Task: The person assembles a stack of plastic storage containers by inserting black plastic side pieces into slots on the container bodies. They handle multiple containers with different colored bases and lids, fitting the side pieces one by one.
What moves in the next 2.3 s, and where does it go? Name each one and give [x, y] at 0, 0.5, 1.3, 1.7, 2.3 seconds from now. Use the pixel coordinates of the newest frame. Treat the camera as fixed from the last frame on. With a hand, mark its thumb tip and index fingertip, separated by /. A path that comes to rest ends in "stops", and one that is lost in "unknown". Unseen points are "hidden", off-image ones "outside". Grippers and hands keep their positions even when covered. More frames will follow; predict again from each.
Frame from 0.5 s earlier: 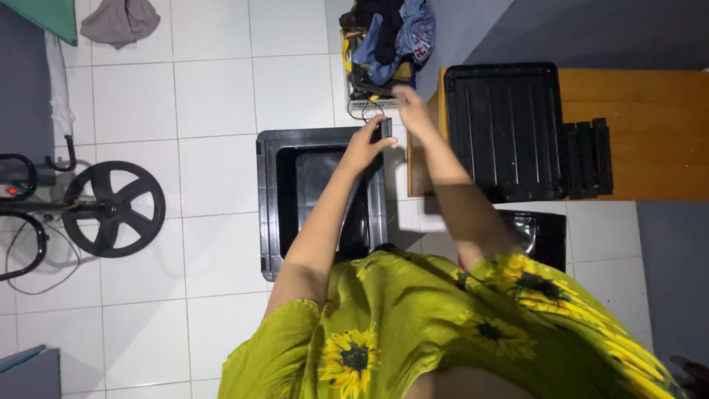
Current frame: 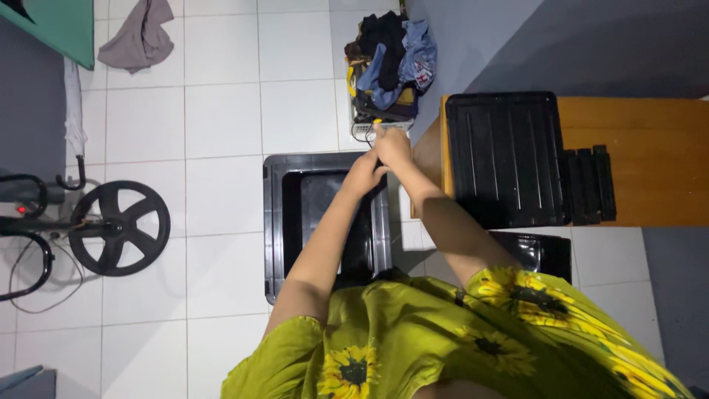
black plastic side piece: [380, 162] [382, 162] [385, 152] [386, 144] [386, 144]
black plastic side piece: hidden hidden hidden [370, 207] [395, 271]
left hand: [390, 169]/[383, 146] [393, 170]/[379, 143] [386, 166]/[375, 143] [373, 209]/[372, 194] [401, 251]/[401, 263]
right hand: [376, 123]/[384, 140] [375, 124]/[381, 140] [396, 118]/[373, 128] [413, 176]/[390, 175] [443, 242]/[422, 238]

